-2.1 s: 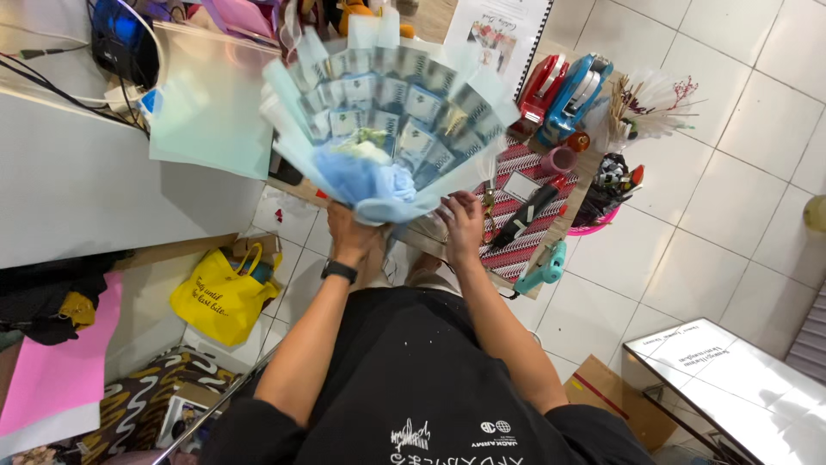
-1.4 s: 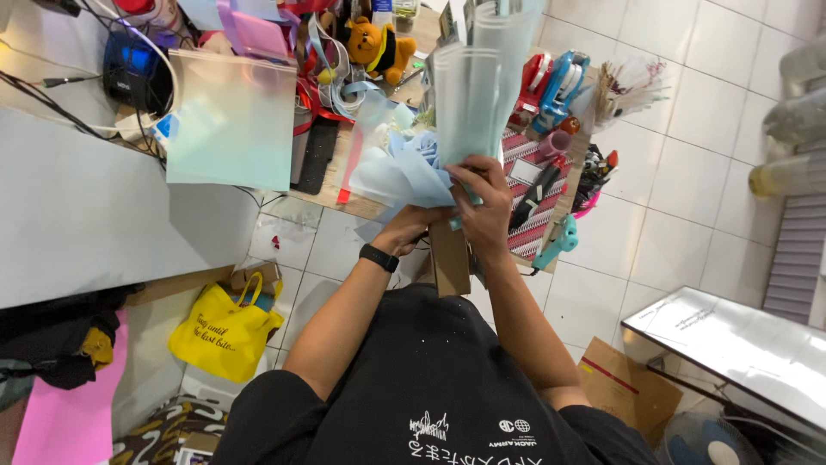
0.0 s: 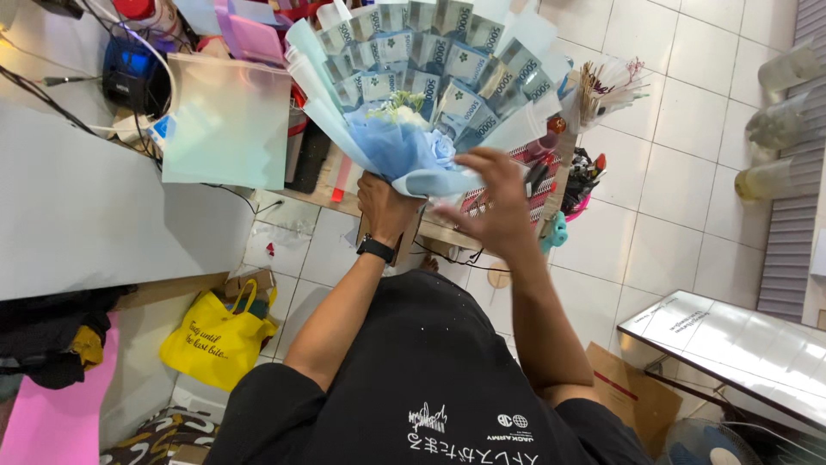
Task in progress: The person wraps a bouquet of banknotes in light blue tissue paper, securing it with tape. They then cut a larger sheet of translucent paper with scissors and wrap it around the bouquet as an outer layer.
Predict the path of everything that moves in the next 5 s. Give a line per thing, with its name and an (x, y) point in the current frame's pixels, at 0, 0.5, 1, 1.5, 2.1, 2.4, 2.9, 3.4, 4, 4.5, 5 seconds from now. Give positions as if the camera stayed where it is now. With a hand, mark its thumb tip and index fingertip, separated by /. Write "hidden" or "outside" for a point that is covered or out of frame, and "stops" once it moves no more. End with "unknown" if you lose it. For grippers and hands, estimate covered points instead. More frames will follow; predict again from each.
banknote bouquet wrapped in light blue paper: (419, 114) (430, 114) (424, 112) (414, 108) (403, 102) (411, 93) (406, 94) (420, 89) (422, 99) (430, 105) (427, 95)
left hand: (426, 195)/(372, 172) (385, 193)/(369, 170) (409, 196)/(364, 168) (433, 168)/(402, 159) (434, 173)/(431, 168) (437, 166)/(429, 156) (430, 163)/(426, 160) (448, 140)/(425, 156) (447, 145)/(419, 159) (452, 154)/(428, 159) (454, 141)/(429, 158)
right hand: (432, 212)/(455, 159) (441, 199)/(449, 162) (484, 156)/(490, 155) (511, 146)/(508, 150) (512, 112)/(510, 114) (521, 109)/(517, 111) (518, 129)/(517, 136) (501, 141)/(494, 124) (458, 177)/(449, 141) (454, 162)/(463, 146) (459, 161)/(468, 147)

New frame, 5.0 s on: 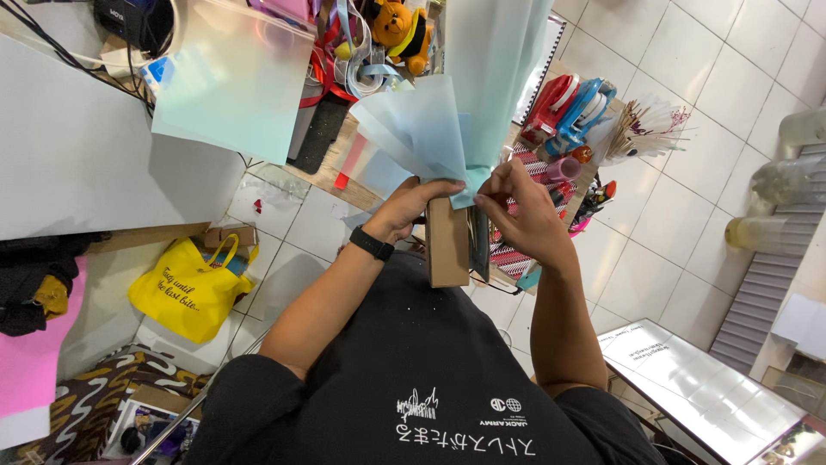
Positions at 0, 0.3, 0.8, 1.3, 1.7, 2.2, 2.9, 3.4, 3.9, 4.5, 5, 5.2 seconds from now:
banknote bouquet wrapped in light blue paper: (460, 119) (458, 115) (450, 113) (450, 114) (448, 110) (448, 113) (451, 112) (452, 112) (460, 108) (462, 103) (450, 90) (449, 99)
left hand: (479, 179)/(445, 176) (469, 176)/(437, 171) (468, 174)/(434, 170) (463, 173)/(431, 171) (470, 178)/(433, 169) (476, 179)/(433, 168) (478, 178)/(437, 166) (486, 179)/(439, 163) (498, 174)/(446, 150) (483, 175)/(438, 134) (454, 177)/(403, 140) (414, 185)/(367, 137)
right hand: (478, 199)/(491, 189) (478, 206)/(491, 191) (448, 203)/(464, 200) (438, 199)/(446, 194) (442, 202)/(437, 190) (456, 213)/(453, 185) (470, 197)/(483, 179) (474, 183)/(489, 174) (472, 177)/(481, 179) (473, 173)/(485, 174) (481, 172)/(503, 172) (487, 189)/(513, 161)

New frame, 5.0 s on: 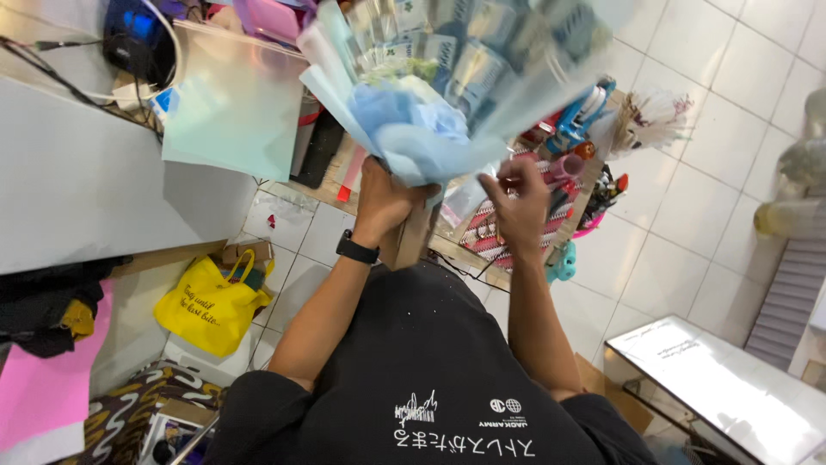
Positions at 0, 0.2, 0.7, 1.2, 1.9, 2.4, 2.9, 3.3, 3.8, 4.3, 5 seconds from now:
banknote bouquet wrapped in light blue paper: (439, 97) (440, 106) (439, 126) (452, 135) (449, 138) (414, 125) (442, 122) (466, 134) (461, 151) (464, 146) (470, 134)
left hand: (448, 183)/(398, 150) (412, 193)/(362, 149) (400, 196)/(363, 153) (399, 192)/(375, 158) (402, 213)/(378, 165) (385, 209)/(338, 161) (484, 179)/(431, 156) (449, 188)/(384, 122) (454, 174)/(463, 154) (459, 172)/(454, 161) (453, 181)/(443, 175)
right hand: (477, 176)/(500, 174) (479, 194)/(504, 164) (443, 204)/(444, 183) (459, 200)/(441, 195) (430, 211)/(415, 198) (515, 188)/(523, 173) (436, 226)/(455, 191) (476, 226)/(495, 192) (499, 244)/(506, 209) (505, 238)/(511, 199) (507, 225)/(509, 191)

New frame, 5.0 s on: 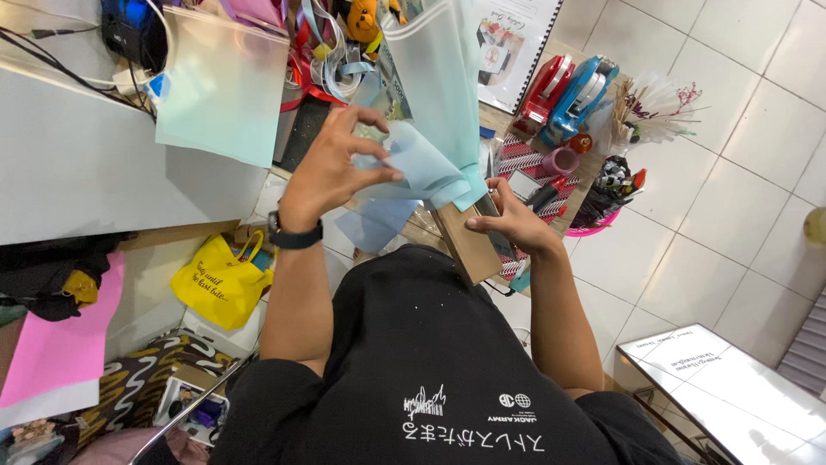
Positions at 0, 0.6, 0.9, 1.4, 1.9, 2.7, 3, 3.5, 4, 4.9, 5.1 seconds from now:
banknote bouquet wrapped in light blue paper: (429, 127) (436, 114) (433, 108) (426, 111) (419, 114) (409, 125) (402, 136) (382, 142) (384, 132) (391, 107) (388, 107)
left hand: (397, 177)/(387, 170) (416, 193)/(403, 132) (430, 164)/(381, 138) (437, 167)/(421, 136) (420, 176)/(422, 150) (350, 111)/(339, 100) (386, 175)/(373, 168) (396, 156)/(385, 150) (406, 144)/(391, 137) (411, 132)/(405, 119) (407, 131)/(403, 120)
right hand: (473, 222)/(484, 187) (479, 205)/(472, 176) (476, 199)/(467, 171) (471, 203)/(462, 179) (466, 210)/(456, 185) (449, 221)/(456, 182) (460, 229)/(469, 186) (450, 226)/(439, 187) (453, 213)/(447, 193) (532, 138)/(529, 140) (537, 146)/(534, 150)

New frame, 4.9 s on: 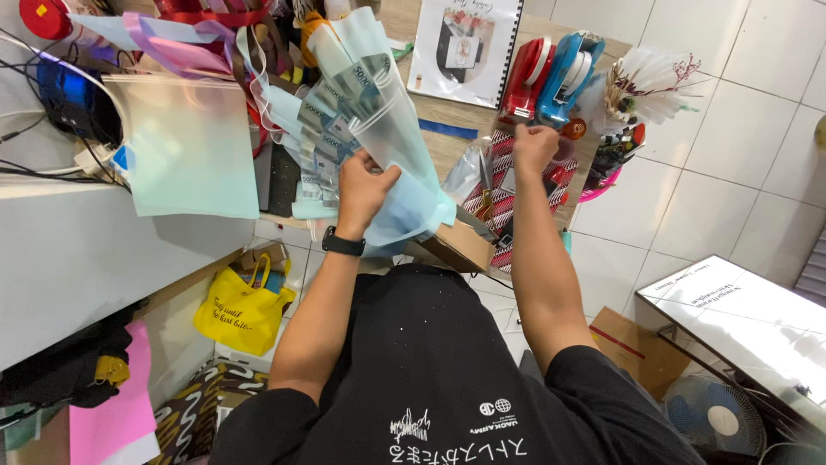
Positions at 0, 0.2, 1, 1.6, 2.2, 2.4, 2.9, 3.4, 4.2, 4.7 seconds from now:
left hand: (398, 168)/(389, 152) (394, 167)/(387, 155) (393, 165)/(391, 159) (394, 165)/(389, 156) (393, 165)/(387, 156) (393, 165)/(388, 156) (388, 163)/(384, 155) (373, 126)/(365, 123) (420, 249)/(362, 222) (417, 228)/(348, 227)
right hand: (525, 127)/(521, 130) (531, 136)/(529, 141) (413, 171)/(418, 154) (410, 169)/(421, 154) (409, 171)/(420, 155) (405, 172)/(420, 158) (408, 165)/(432, 160) (446, 231)/(470, 213) (407, 262)/(420, 246) (475, 158)/(484, 151)

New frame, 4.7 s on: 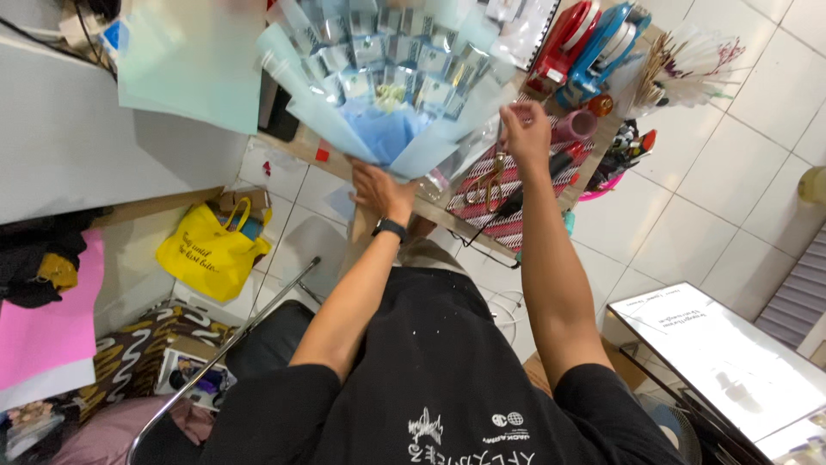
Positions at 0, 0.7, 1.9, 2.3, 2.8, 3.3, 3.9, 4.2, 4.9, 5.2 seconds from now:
banknote bouquet wrapped in light blue paper: (387, 90) (377, 113) (360, 135) (366, 140) (366, 143) (367, 130) (365, 130) (366, 133) stops
left hand: (422, 176)/(351, 159) (392, 188)/(322, 167) (373, 218)/(292, 195) (362, 219)/(296, 196) (344, 224)/(296, 196) (369, 212)/(304, 187) (364, 214)/(303, 187) (369, 214)/(305, 186) (357, 217)/(305, 184) (359, 214)/(337, 192)
right hand: (500, 107)/(510, 103) (479, 134)/(482, 143) (478, 193)/(481, 193) (489, 151)/(497, 149) (476, 138)/(479, 130) (483, 135)/(491, 131) (464, 192)/(472, 178) (398, 215)/(398, 187) (379, 240)/(389, 225) (384, 223)/(388, 222)

